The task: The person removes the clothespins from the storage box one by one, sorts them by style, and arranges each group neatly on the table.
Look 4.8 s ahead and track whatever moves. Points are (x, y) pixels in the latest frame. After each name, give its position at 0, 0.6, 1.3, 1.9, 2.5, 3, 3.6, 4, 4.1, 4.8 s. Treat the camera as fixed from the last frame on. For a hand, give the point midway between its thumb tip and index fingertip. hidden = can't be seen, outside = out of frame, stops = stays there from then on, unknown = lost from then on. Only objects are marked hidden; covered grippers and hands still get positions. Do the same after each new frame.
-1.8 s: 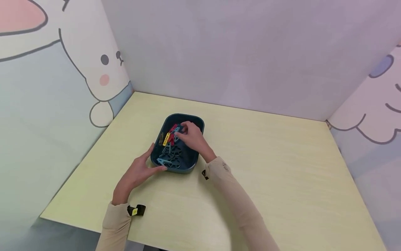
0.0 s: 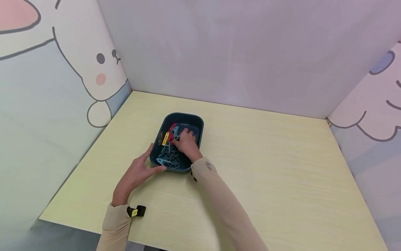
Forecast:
teal V-shaped clothespin: (177, 135) (177, 135) (176, 129) (197, 122) (222, 131) (222, 138) stops
right hand: (179, 135) (178, 137) (176, 132) (197, 123) (223, 132) (222, 143) (223, 147) (217, 130) (212, 128) (182, 132)

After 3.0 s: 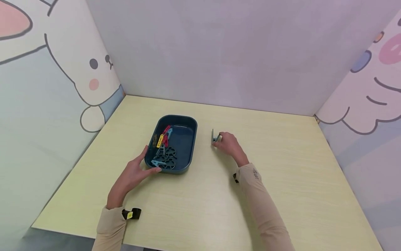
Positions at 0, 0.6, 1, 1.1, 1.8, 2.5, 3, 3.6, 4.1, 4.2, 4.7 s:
right hand: (216, 143) (216, 146) (210, 130) (205, 129) (176, 133) (164, 146) (162, 148) (161, 148) (161, 149) (161, 149) (164, 152)

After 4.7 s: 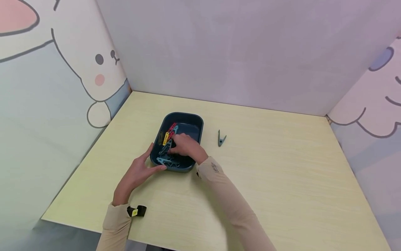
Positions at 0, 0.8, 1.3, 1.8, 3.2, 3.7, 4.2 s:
teal V-shaped clothespin: (167, 146) (185, 137) (207, 133) (222, 135) (241, 143) (240, 143) hidden
right hand: (169, 150) (187, 138) (209, 134) (226, 135) (245, 143) (238, 134) (209, 132)

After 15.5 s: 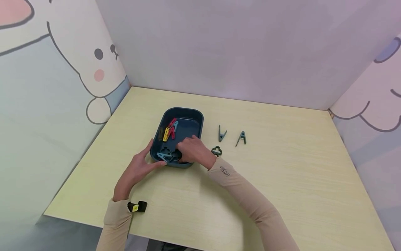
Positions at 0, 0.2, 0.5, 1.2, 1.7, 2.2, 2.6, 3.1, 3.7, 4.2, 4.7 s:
dark green cloud-shaped clip: (175, 156) (175, 156) (175, 156) (176, 156) (176, 156) (176, 153) (179, 148) (198, 140) (221, 144) (230, 151) (231, 155)
right hand: (178, 159) (178, 159) (178, 160) (179, 161) (179, 160) (179, 158) (180, 151) (200, 144) (224, 149) (233, 155) (235, 158)

